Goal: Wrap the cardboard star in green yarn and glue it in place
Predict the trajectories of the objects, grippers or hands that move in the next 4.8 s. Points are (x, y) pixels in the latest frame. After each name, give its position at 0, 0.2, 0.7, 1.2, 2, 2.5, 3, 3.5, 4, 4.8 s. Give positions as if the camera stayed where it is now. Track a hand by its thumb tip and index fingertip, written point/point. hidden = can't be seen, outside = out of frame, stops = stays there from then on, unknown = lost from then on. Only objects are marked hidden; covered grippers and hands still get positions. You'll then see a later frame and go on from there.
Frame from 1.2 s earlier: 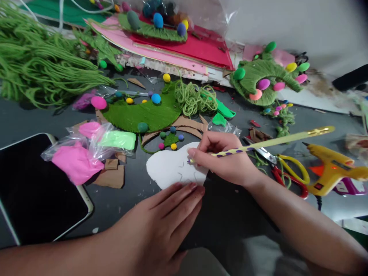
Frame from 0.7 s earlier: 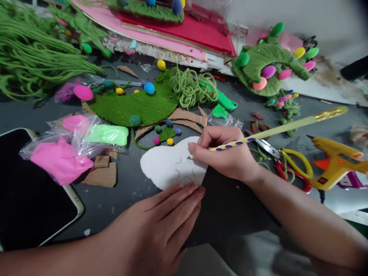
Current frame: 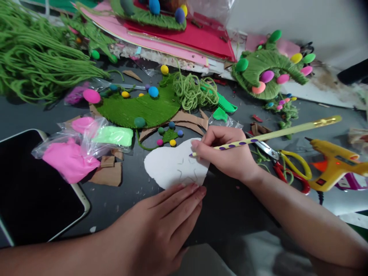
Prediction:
yellow pencil with purple dots: (265, 137) (271, 149) (262, 146) (262, 145) (263, 135) (262, 135) (262, 137) (264, 145) (262, 144) (269, 139)
right hand: (192, 143)/(206, 154) (190, 147)/(202, 155) (188, 150)/(201, 159) (188, 151)/(200, 159) (192, 148)/(205, 155) (192, 150)/(206, 156) (190, 147)/(205, 153) (187, 150)/(202, 157) (187, 150)/(201, 158) (192, 149)/(206, 154)

